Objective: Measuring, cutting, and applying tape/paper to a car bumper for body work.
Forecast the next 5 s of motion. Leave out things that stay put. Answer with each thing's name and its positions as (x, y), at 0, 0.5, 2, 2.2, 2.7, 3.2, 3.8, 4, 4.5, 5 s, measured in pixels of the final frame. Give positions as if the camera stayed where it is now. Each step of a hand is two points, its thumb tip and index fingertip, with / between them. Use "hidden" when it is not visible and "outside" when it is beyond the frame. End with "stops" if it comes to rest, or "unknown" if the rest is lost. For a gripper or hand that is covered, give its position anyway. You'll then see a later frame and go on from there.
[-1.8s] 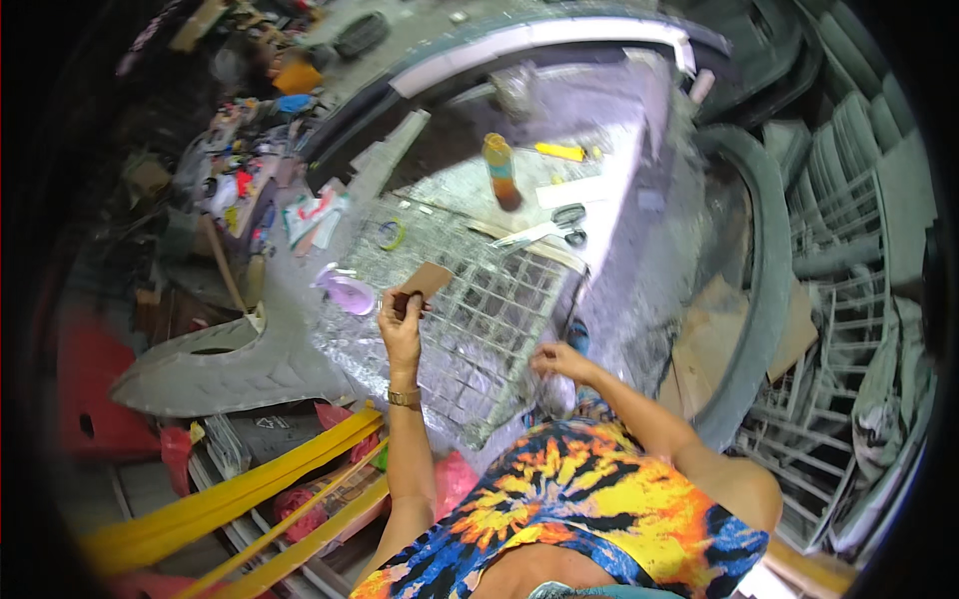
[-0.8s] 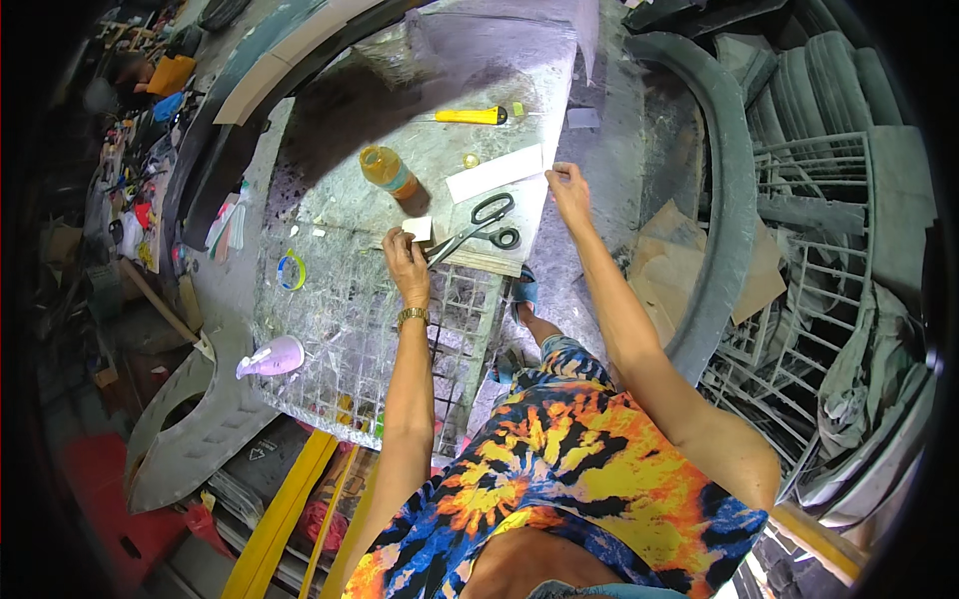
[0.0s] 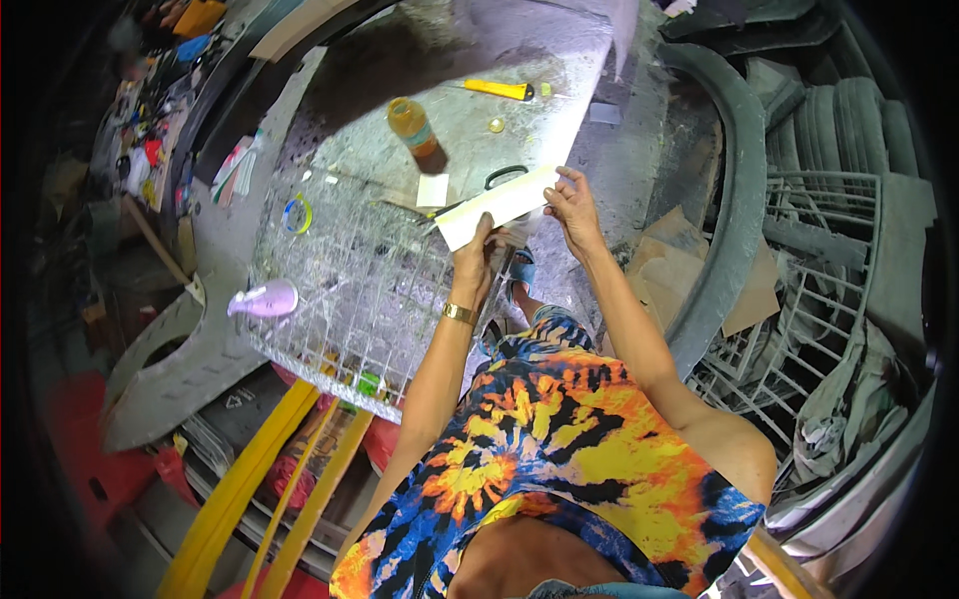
white cardboard strip: (498, 207) (389, 296) (419, 281) (434, 266) (390, 283) (362, 319) (368, 356) (359, 359) (364, 361) (377, 272)
black-handled scissors: (498, 181) (489, 187) (461, 311) (475, 301) (477, 285) (460, 261) (493, 257) stops
left hand: (483, 217)/(488, 213) (387, 304)/(385, 296) (423, 277)/(425, 269) (437, 263)/(438, 256) (407, 272)/(407, 261) (380, 307)/(388, 307) (393, 338)/(391, 320) (385, 347)/(386, 336) (352, 340)/(338, 320) (375, 278)/(371, 270)
right hand: (552, 186)/(562, 169) (522, 187)/(509, 170) (460, 333)/(477, 328) (470, 320)/(485, 318) (475, 300)/(496, 282) (472, 285)/(477, 269) (376, 325)/(372, 317) (376, 330)/(370, 321) (387, 325)/(383, 314) (408, 264)/(402, 240)

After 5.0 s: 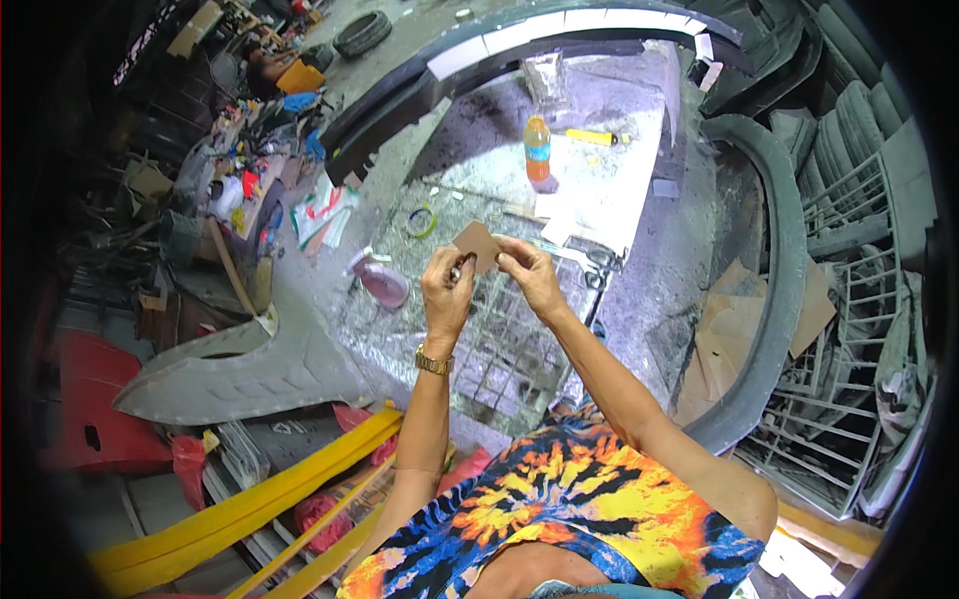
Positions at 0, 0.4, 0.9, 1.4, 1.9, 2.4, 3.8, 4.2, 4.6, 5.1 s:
white cardboard strip: (477, 246) (477, 189) (458, 146) (430, 150) (456, 161) (466, 160) (383, 131) (381, 137) (328, 125) (366, 133)
left hand: (472, 258)/(468, 251) (462, 206)/(471, 188) (440, 159)/(433, 148) (432, 150)/(431, 149) (453, 164)/(453, 159) (445, 150)/(443, 132) (389, 132)/(386, 134) (386, 135)/(387, 152) (336, 126)/(341, 141) (370, 138)/(374, 150)
right hand: (501, 255)/(496, 237) (512, 191)/(510, 184) (482, 169)/(482, 163) (486, 192)/(491, 186) (529, 285)/(527, 284) (470, 158)/(469, 150) (536, 343)/(532, 325) (533, 351)/(529, 331) (540, 343)/(535, 325) (541, 343)/(537, 325)

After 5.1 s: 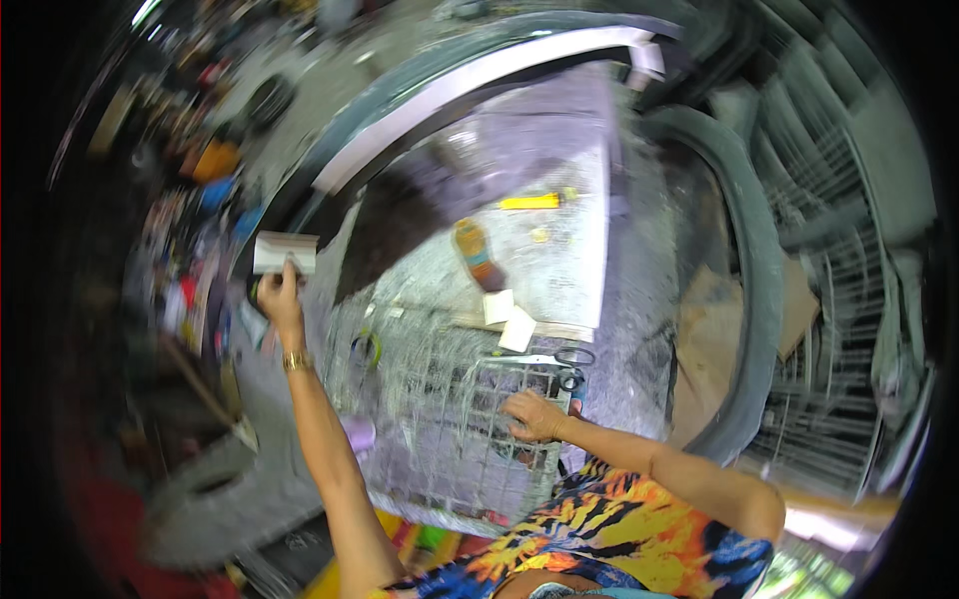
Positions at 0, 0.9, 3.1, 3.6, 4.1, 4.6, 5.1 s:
white cardboard strip: (285, 253) (504, 446) (656, 403) (661, 393) (677, 385) (611, 392) (498, 359)
left hand: (290, 258)/(298, 268) (508, 452)/(514, 453) unknown
right hand: (512, 423)/(505, 406) (523, 423)/(517, 409) (665, 415)/(660, 422) (669, 406)/(662, 413) (680, 401)/(674, 408) (623, 417)/(607, 425) (511, 383)/(501, 390)

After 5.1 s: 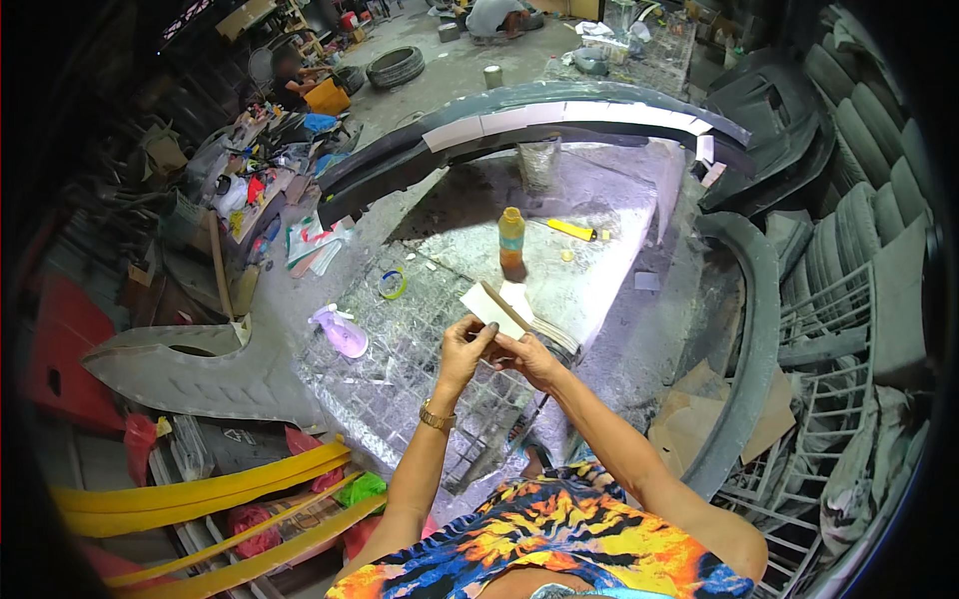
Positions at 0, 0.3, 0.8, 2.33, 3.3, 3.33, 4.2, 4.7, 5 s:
white cardboard strip: (494, 311) (432, 196) (430, 151) (441, 149) (422, 152) (422, 152) (423, 150) (430, 167) (410, 230)
left hand: (491, 322)/(489, 332) (427, 236)/(425, 241) (409, 185)/(399, 193) (409, 182)/(403, 187) (415, 186)/(406, 193) (415, 187)/(406, 193) (415, 183)/(408, 190) (432, 224)/(426, 233) (462, 301)/(462, 310)
right hand: (497, 335)/(486, 342) (561, 295)/(558, 293) (561, 288)/(566, 281) (554, 290)/(562, 279) (561, 293)/(567, 285) (561, 293)/(567, 285) unknown

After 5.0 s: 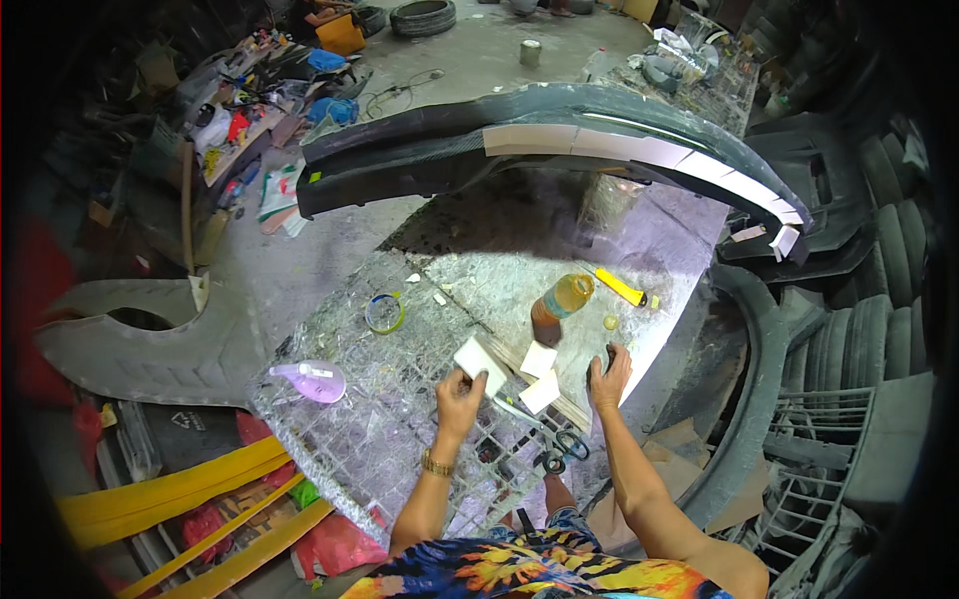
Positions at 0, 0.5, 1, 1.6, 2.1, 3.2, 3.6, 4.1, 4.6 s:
white cardboard strip: (481, 365) (428, 400) (424, 404) (428, 455) (401, 501) (437, 561) stops
bottle of amber glue: (562, 301) (562, 301) (562, 301) (562, 301) (562, 301) (562, 301) (495, 326) (552, 407) (415, 478)
left hand: (485, 372)/(481, 382) (461, 416)/(459, 420) (431, 416)/(432, 418) (406, 436)/(417, 428) (398, 451)/(402, 453) (542, 357)/(511, 328) (520, 312)/(481, 285) (548, 409)/(522, 356) (395, 499)/(392, 442)

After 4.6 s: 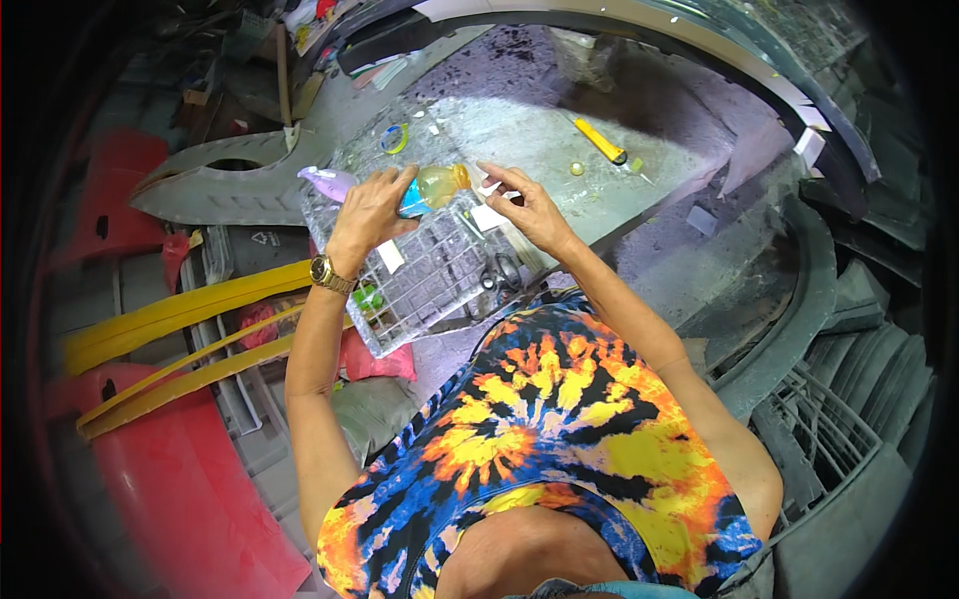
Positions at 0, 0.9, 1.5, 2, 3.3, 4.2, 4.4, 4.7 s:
bottle of amber glue: (421, 193) (405, 211) (394, 211) (384, 205) (465, 259) (501, 268) stops
left hand: (408, 221)/(415, 167) (383, 242)/(394, 186) (373, 240)/(382, 185) (364, 237)/(371, 180) (490, 268)/(473, 242) (524, 287)/(513, 260) stops
right hand: (491, 200)/(480, 168) (467, 232)/(455, 191) (457, 231)/(442, 192) (446, 226)/(431, 188) (547, 65)/(553, 31) (541, 54)/(542, 7) (540, 51)/(545, 4) (533, 49)/(543, 4)

